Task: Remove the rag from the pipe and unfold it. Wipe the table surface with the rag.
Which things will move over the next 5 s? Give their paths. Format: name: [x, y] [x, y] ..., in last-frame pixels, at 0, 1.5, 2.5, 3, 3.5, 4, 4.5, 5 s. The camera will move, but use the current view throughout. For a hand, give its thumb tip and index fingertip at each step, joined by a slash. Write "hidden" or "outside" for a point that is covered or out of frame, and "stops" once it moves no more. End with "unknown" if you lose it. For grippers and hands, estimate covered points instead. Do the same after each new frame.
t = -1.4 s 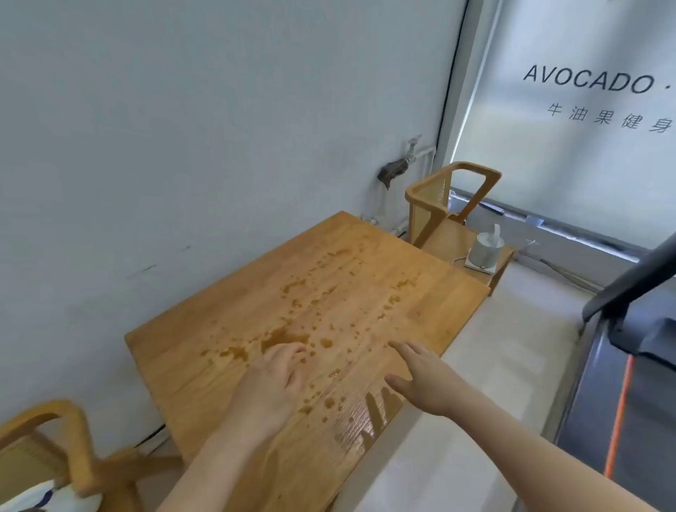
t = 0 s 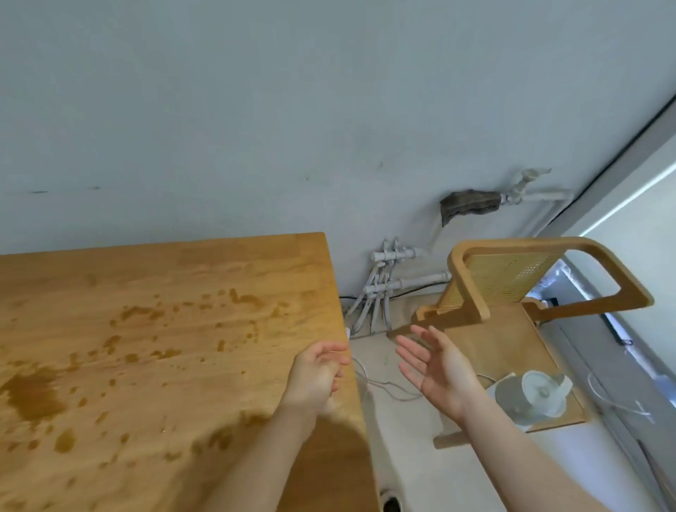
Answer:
striped gray rag: [469, 204] [476, 198] [525, 238] [443, 337] [373, 451] [308, 470] [294, 390] [263, 378]
left hand: [335, 368]/[349, 348] [461, 221]/[452, 211] [502, 198]/[525, 209] [393, 326]/[393, 326] [292, 433]/[306, 449] outside/[278, 501] [207, 508]/[206, 507] outside/[202, 510]
right hand: [426, 328]/[408, 329] [471, 206]/[468, 206] [525, 197]/[469, 222] [443, 263]/[429, 280] [394, 335]/[384, 342] outside/[305, 499] [299, 430]/[284, 407] [256, 415]/[239, 386]

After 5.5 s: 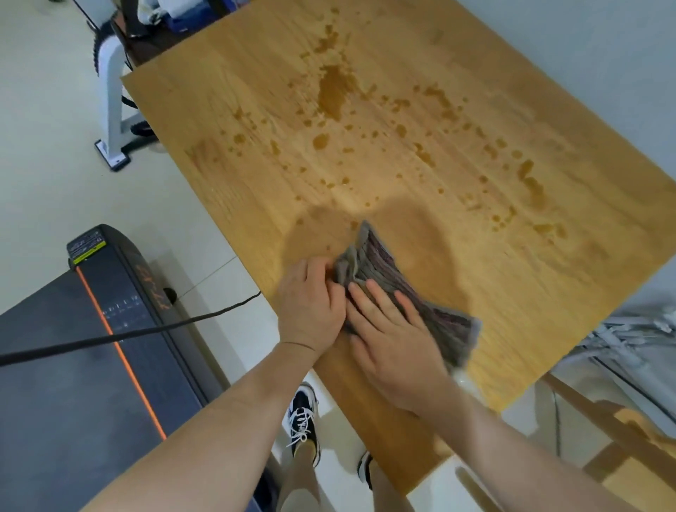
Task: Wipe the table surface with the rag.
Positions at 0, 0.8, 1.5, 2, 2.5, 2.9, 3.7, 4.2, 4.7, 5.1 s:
striped gray rag: [399, 296] [351, 277] [328, 222] [327, 219] [320, 216] [307, 203] [274, 160] [279, 136] [262, 129] [262, 160]
left hand: [332, 280]/[331, 269] [275, 219]/[268, 195] [247, 200]/[238, 176] [249, 200]/[239, 175] [248, 201]/[237, 176] [243, 204]/[243, 184] [201, 128]/[211, 118] [206, 130]/[217, 112] [199, 127]/[208, 111] [184, 131]/[199, 116]
right hand: [352, 334]/[347, 298] [305, 304]/[310, 274] [291, 251]/[295, 220] [289, 246]/[297, 215] [267, 248]/[275, 217] [261, 224]/[277, 201] [235, 182]/[248, 155] [246, 145]/[265, 121] [217, 149]/[227, 128] [228, 194]/[230, 165]

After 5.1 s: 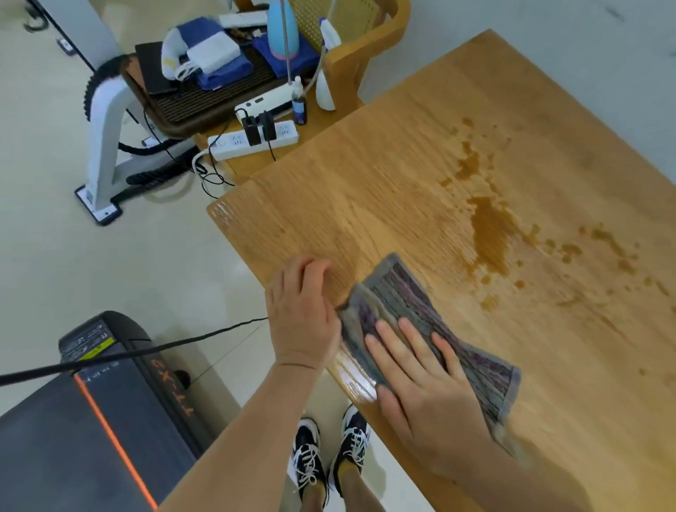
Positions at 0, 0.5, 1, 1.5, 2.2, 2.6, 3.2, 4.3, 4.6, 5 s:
striped gray rag: [425, 336] [414, 328] [390, 291] [318, 228] [319, 232] [340, 231] [347, 218] [355, 218] [334, 241] [383, 184]
left hand: [316, 296]/[325, 266] [320, 293]/[328, 266] [313, 295]/[314, 263] [215, 179]/[230, 202] [217, 179]/[234, 202] [275, 138]/[278, 166] [281, 141]/[281, 162] [309, 123]/[313, 142] [348, 105]/[348, 128] [349, 101]/[346, 125]
right hand: [381, 382]/[374, 336] [369, 365]/[367, 319] [348, 321]/[341, 291] [264, 250]/[265, 223] [272, 267]/[269, 235] [281, 248]/[291, 214] [295, 233]/[309, 202] [312, 206]/[338, 184] [281, 226]/[308, 203] [344, 163]/[373, 147]

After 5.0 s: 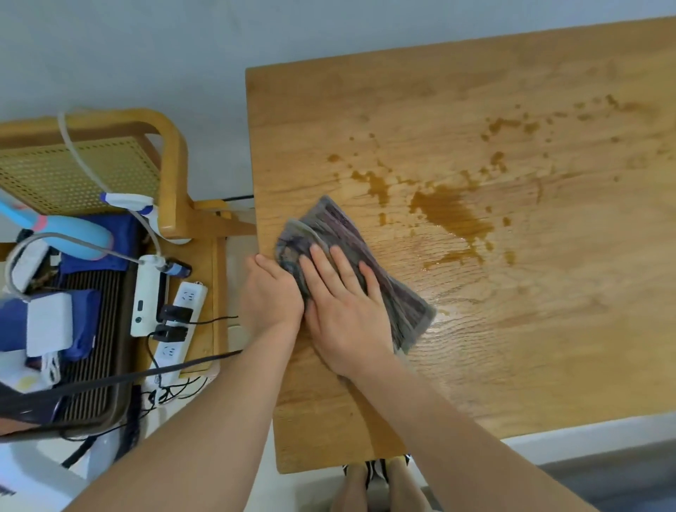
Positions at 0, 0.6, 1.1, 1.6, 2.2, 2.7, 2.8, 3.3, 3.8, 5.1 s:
striped gray rag: [353, 274] [424, 328] [381, 340] [388, 278] [334, 221] [345, 188] [347, 153] [343, 148] [326, 133] [339, 135]
left hand: [252, 256]/[264, 265] [255, 257]/[264, 266] [255, 255]/[262, 266] [256, 253]/[265, 266] [266, 218]/[273, 210] [263, 156]/[247, 147] [264, 158]/[249, 149] stops
right hand: [311, 299]/[309, 260] [401, 369]/[382, 331] [363, 382]/[341, 350] [346, 305]/[339, 262] [289, 220]/[291, 188] [305, 189]/[308, 163] [310, 146]/[316, 122] [304, 139]/[311, 118] [285, 124]/[286, 102] [309, 138]/[307, 114]

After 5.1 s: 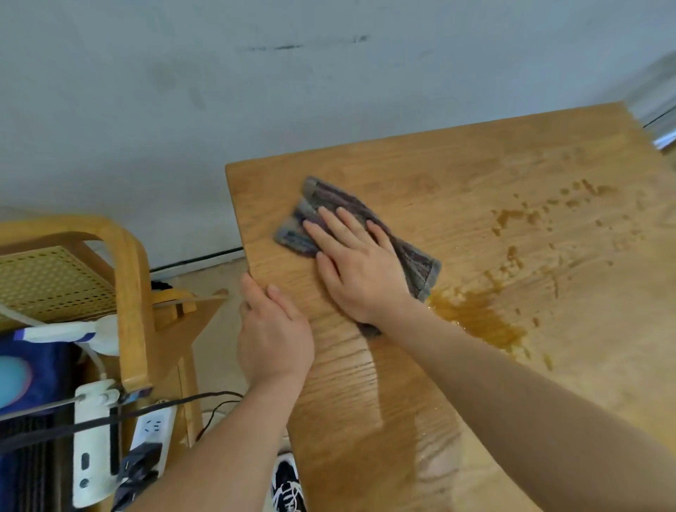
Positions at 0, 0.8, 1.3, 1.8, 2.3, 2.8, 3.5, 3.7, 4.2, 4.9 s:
striped gray rag: [355, 245] [355, 278] [418, 274] [397, 261] [445, 268] [442, 267] [445, 181] [371, 222] [402, 252] [478, 260]
left hand: [269, 285]/[247, 272] [269, 285]/[249, 273] [278, 287]/[243, 270] [359, 320]/[342, 275] [371, 318]/[351, 276] [372, 321]/[358, 279] [372, 318]/[357, 277] [369, 325]/[357, 282] stops
right hand: [322, 252]/[312, 220] [320, 283]/[322, 245] [377, 273]/[380, 237] [363, 255]/[363, 220] [407, 265]/[408, 231] [401, 268]/[396, 234] [407, 168]/[407, 143] [338, 231]/[321, 201] [369, 262]/[358, 228] [444, 256]/[441, 224]

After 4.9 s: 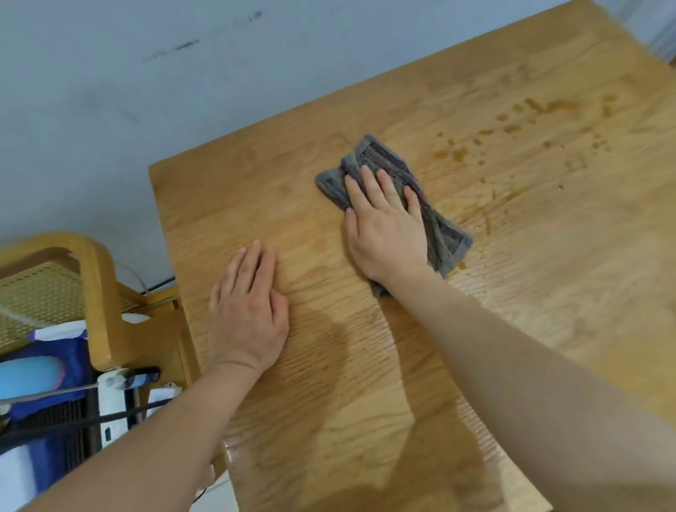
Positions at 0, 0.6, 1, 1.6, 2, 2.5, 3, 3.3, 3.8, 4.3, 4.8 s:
striped gray rag: [393, 209] [435, 335] [458, 358] [472, 372] [440, 331] [422, 270] [400, 250] [463, 238] [378, 168] [365, 134] [374, 146]
left hand: [275, 288]/[269, 250] [270, 290]/[268, 250] [349, 316]/[346, 277] [358, 315]/[350, 271] [358, 315]/[349, 274] [358, 317]/[350, 280] [355, 314]/[345, 279] [355, 299]/[345, 269] [343, 238]/[325, 207] stops
right hand: [351, 211]/[351, 180] [390, 341]/[389, 298] [409, 355]/[415, 310] [429, 379]/[426, 332] [384, 340]/[381, 299] [374, 290]/[363, 253] [360, 268]/[343, 235] [418, 254]/[405, 220] [339, 176]/[331, 148] [326, 131]/[321, 106] [338, 152]/[328, 126]

